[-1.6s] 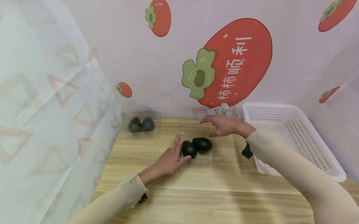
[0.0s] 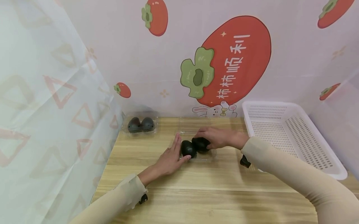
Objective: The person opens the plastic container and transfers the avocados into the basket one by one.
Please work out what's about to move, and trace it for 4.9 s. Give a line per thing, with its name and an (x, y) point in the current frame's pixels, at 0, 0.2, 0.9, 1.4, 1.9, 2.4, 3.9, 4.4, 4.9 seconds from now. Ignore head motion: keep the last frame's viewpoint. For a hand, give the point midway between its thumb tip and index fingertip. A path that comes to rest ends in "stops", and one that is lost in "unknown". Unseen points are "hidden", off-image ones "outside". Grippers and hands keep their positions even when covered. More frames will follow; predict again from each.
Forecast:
right hand: (201, 145) (201, 145) (201, 148) (201, 149) (201, 150) (201, 151) (200, 153) (200, 151) (200, 147)

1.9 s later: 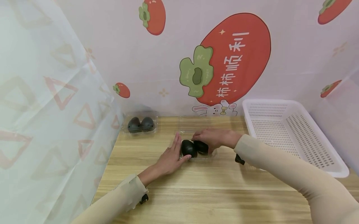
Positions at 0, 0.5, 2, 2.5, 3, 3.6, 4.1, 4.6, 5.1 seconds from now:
dark green avocado: (201, 146) (202, 147) (201, 148) (202, 147) (203, 143) (204, 138) (206, 134) (211, 130) (217, 124)
right hand: (201, 150) (201, 151) (200, 153) (200, 150) (200, 146) (199, 142) (201, 138) (205, 134) (212, 128)

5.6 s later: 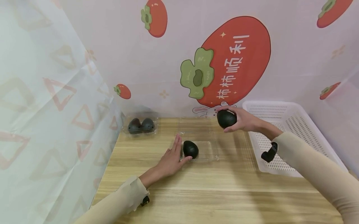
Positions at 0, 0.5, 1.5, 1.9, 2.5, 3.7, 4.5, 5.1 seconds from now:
dark green avocado: (227, 119) (240, 113) (262, 106) (266, 108) (265, 114) (259, 123) stops
right hand: (221, 121) (233, 115) (257, 107) (260, 109) (261, 115) (256, 124) stops

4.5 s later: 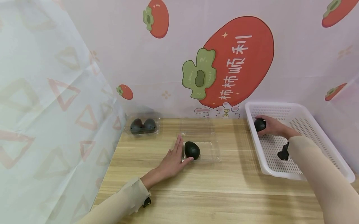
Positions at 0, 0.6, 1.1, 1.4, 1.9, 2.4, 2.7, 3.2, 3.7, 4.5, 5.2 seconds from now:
right hand: (257, 127) (257, 127) (257, 127) (258, 126) (264, 124) (266, 122) (266, 121) (264, 117) (259, 116) (242, 122) (228, 131)

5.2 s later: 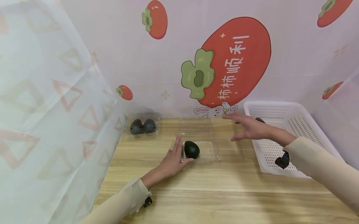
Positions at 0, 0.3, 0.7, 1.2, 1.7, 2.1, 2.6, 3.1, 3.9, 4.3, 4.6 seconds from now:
right hand: (227, 130) (221, 134) (215, 139) (210, 140) (204, 143) (200, 145) (196, 147) (194, 148) (190, 149) stops

